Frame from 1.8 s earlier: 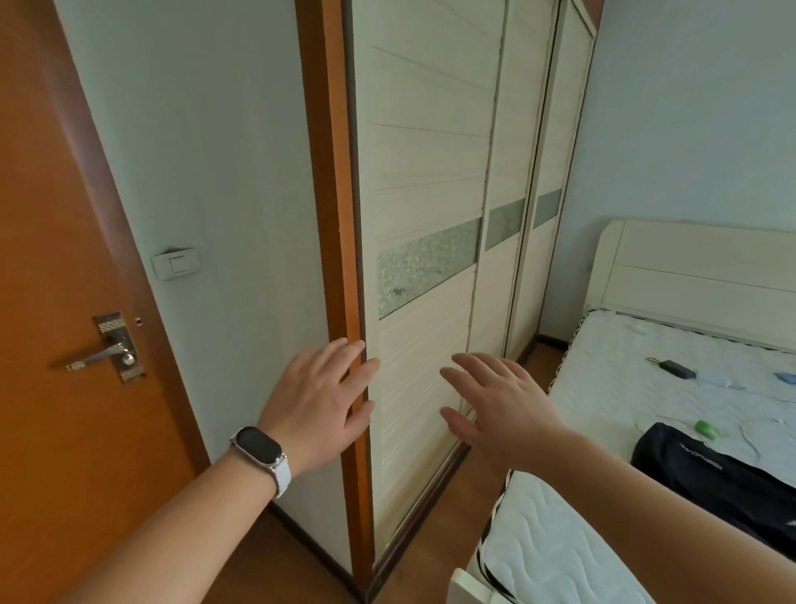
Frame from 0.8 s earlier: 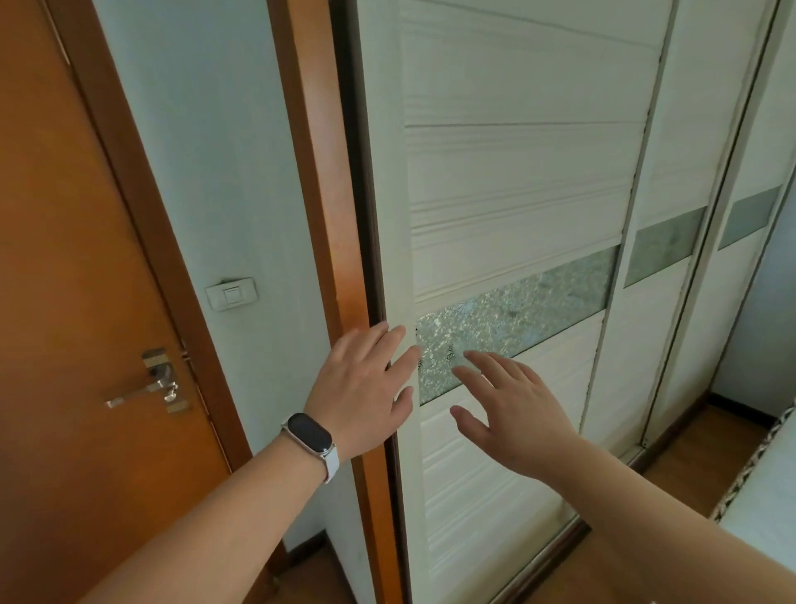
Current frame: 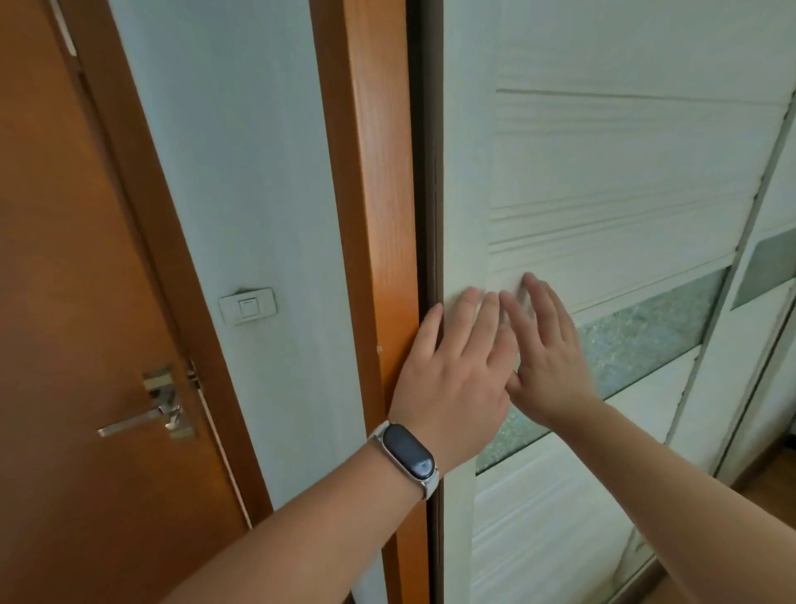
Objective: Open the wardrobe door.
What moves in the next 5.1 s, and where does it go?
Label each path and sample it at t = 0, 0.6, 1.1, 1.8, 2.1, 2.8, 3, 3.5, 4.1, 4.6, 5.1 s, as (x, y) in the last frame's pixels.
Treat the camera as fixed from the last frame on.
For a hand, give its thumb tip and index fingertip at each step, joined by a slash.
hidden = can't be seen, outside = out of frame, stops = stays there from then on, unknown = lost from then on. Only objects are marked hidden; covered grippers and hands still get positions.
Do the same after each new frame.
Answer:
cream sliding wardrobe door with glass stripe: (597, 286) (582, 286) (602, 288) (653, 264) (677, 258) (726, 245) (736, 238) (750, 228) (775, 219) outside outside
left hand: (498, 366)/(496, 323) (503, 352)/(492, 312) (521, 342)/(523, 308) (563, 328)/(565, 290) (596, 316)/(599, 280) (646, 304)/(663, 266) (658, 301)/(675, 266) (678, 292)/(693, 261) (711, 278)/(723, 253) (726, 273)/(736, 251) (730, 284)/(740, 265)
right hand: (489, 342)/(507, 291) (496, 342)/(512, 285) (521, 327)/(539, 275) (572, 310)/(589, 261) (604, 298)/(621, 253) (667, 276)/(675, 239) (677, 271)/(686, 236) (686, 267)/(702, 230) (716, 256)/(733, 221) (735, 249)/(751, 216) (742, 256)/(749, 234)

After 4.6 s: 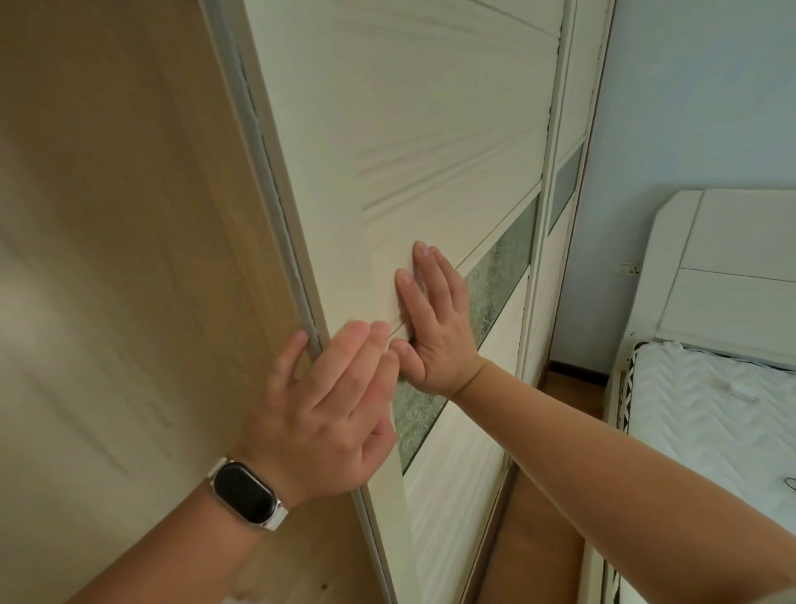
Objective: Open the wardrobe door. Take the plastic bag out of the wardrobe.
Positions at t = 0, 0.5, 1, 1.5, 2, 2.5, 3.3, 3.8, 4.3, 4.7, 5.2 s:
cream sliding wardrobe door with glass stripe: (460, 243) (452, 278) (397, 331) hidden hidden hidden hidden hidden hidden hidden hidden
left hand: (378, 388)/(385, 336) (367, 450)/(382, 392) outside/(192, 573) outside outside outside outside outside outside outside outside
right hand: (389, 325)/(397, 252) (398, 344)/(407, 285) outside/(233, 539) outside outside outside outside outside outside outside outside

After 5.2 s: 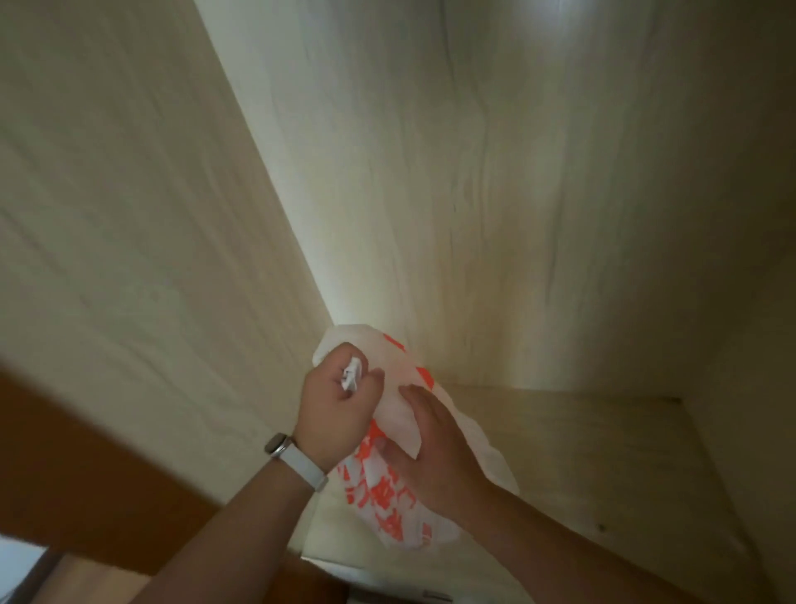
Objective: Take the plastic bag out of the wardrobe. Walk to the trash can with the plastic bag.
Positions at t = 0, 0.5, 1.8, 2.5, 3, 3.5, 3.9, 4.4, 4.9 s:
white plastic bag with red print: (392, 442) (342, 552) outside hidden hidden hidden hidden hidden hidden
left hand: (378, 366)/(355, 385) (319, 456)/(311, 467) outside unknown
right hand: (378, 433)/(401, 384) (340, 501)/(349, 470) outside unknown

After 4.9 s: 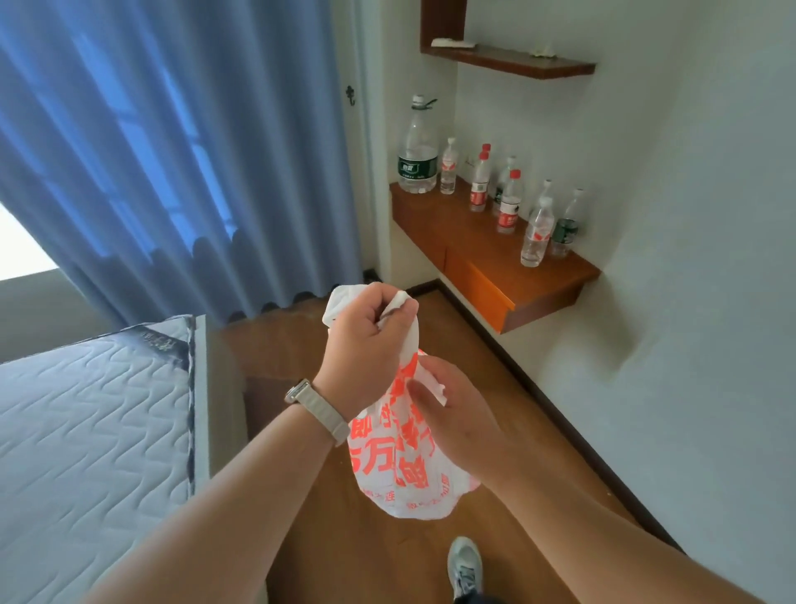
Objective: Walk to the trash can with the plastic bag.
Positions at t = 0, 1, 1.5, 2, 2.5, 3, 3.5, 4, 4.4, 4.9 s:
white plastic bag with red print: (398, 430) (243, 239) (182, 196) (168, 181) (161, 155) (118, 165) (30, 157) outside outside outside
left hand: (407, 295)/(412, 312) (222, 172)/(224, 181) (167, 140)/(168, 148) (149, 134)/(152, 141) (132, 122)/(136, 121) (80, 135)/(82, 137) outside outside outside outside
right hand: (403, 377)/(402, 372) (238, 218)/(241, 222) (186, 182)/(196, 186) (169, 173)/(172, 176) (152, 152)/(149, 158) (106, 161)/(104, 168) (18, 159)/(12, 163) outside outside outside

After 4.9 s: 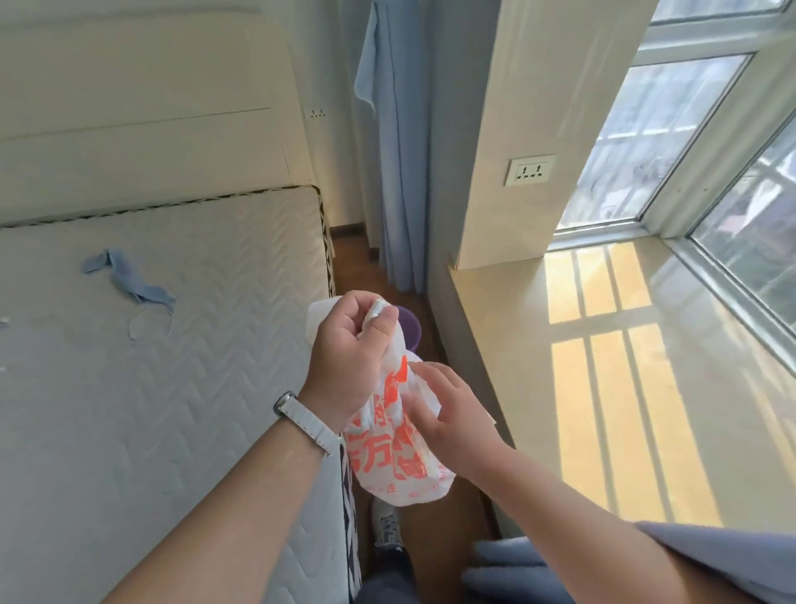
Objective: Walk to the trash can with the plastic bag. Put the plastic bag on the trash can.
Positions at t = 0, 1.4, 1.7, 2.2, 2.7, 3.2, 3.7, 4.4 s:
white plastic bag with red print: (391, 423) (391, 228) (387, 246) (380, 301) (380, 321) (382, 328) (384, 323) (393, 327)
left hand: (387, 304)/(390, 309) (391, 179)/(391, 180) (385, 207)/(386, 208) (374, 274)/(374, 275) (373, 295)/(374, 297) (371, 306)/(371, 309) (379, 311)/(379, 313) (377, 318)/(378, 320)
right hand: (399, 391)/(404, 363) (394, 235)/(396, 234) (390, 255)/(392, 253) (382, 302)/(384, 300) (384, 326)/(387, 320) (387, 336)/(391, 328) (378, 327)/(374, 322) (415, 315)/(414, 318)

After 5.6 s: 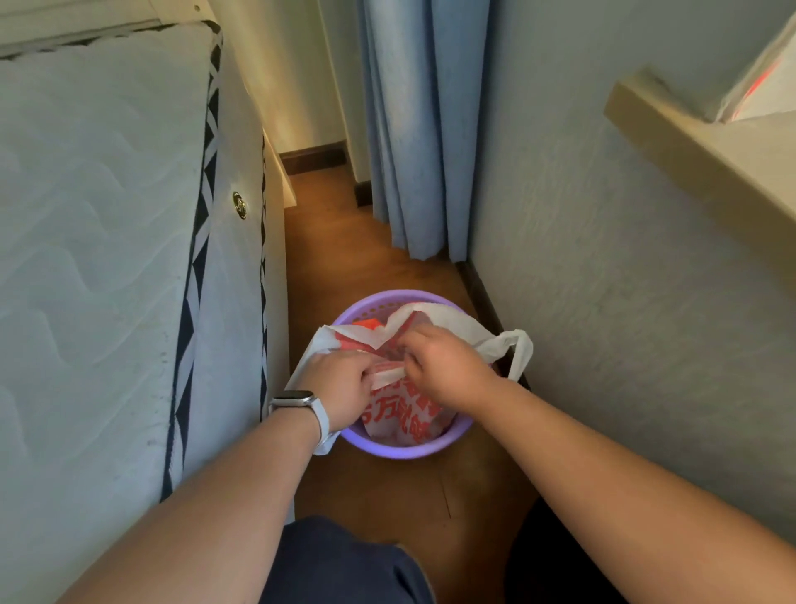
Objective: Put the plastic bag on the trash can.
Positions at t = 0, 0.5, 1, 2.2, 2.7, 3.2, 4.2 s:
white plastic bag with red print: (400, 374) (408, 365) (397, 345) (408, 364) (414, 368) (413, 353) (413, 349)
left hand: (370, 370)/(375, 378) (394, 325)/(394, 314) (365, 323)/(364, 282) (358, 377)/(356, 388) (345, 422)/(343, 432) (362, 421)/(361, 426) (448, 426)/(442, 397)
right hand: (406, 356)/(399, 348) (426, 341)/(420, 298) (423, 325)/(425, 276) (472, 358)/(475, 356) (480, 426)/(482, 428) (480, 419)/(477, 422) (475, 412)/(469, 370)

